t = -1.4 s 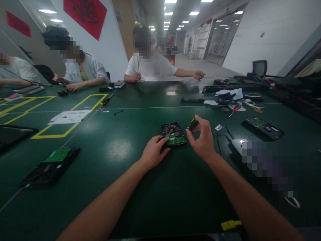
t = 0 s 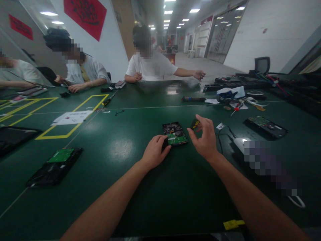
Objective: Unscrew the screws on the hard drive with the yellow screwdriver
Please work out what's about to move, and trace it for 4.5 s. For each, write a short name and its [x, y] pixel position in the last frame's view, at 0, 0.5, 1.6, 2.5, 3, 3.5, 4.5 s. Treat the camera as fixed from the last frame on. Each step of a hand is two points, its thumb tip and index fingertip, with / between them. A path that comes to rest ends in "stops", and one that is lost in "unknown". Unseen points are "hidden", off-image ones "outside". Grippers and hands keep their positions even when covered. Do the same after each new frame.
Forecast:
left hand: [170, 146]/[169, 136] [169, 146]/[168, 139] [168, 146]/[170, 140] [168, 146]/[171, 140] [169, 146]/[171, 140] [169, 146]/[171, 140] [169, 147]/[173, 142]

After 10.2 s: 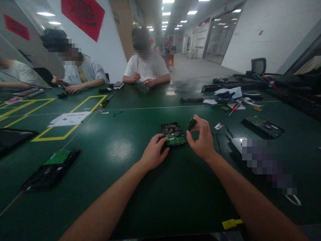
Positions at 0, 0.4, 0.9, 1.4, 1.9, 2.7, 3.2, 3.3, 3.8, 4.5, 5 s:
right hand: [189, 132]/[196, 115] [190, 132]/[195, 115] [188, 133]/[192, 117] [188, 133]/[192, 117] [188, 133]/[193, 117] [189, 131]/[197, 114] [191, 131]/[195, 115] [191, 131]/[194, 116] [193, 128]/[192, 115] [193, 120]/[191, 116] [196, 118]/[191, 119]

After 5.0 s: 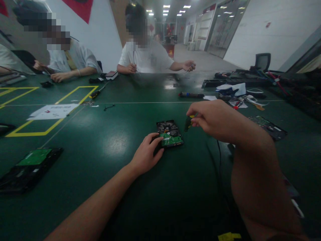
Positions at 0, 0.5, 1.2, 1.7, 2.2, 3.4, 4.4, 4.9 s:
right hand: [196, 118]/[190, 119] [194, 119]/[193, 120] [192, 118]/[186, 117] [188, 119]/[189, 117] [193, 119]/[188, 118] [189, 120]/[193, 120] [187, 120]/[191, 121] [195, 120]/[183, 118]

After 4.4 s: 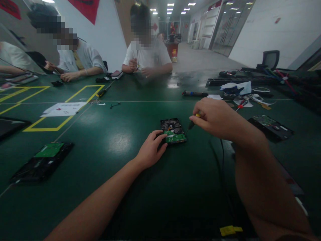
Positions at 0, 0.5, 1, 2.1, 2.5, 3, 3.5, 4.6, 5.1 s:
right hand: [192, 117]/[195, 118] [199, 116]/[188, 115] [192, 117]/[193, 117] [192, 117]/[193, 116] [197, 117]/[187, 114] [192, 118]/[192, 117] [198, 115]/[189, 113] [194, 115]/[190, 115] [192, 115]/[190, 116]

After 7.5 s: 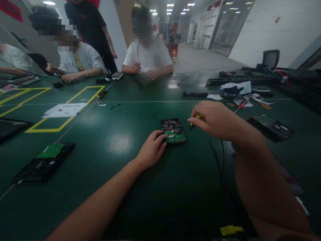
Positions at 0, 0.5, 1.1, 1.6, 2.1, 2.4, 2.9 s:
right hand: [191, 119]/[193, 120] [192, 117]/[187, 117] [191, 118]/[192, 117] [194, 117]/[188, 114] [191, 119]/[193, 118] [192, 116]/[190, 117] [193, 123]/[189, 123]

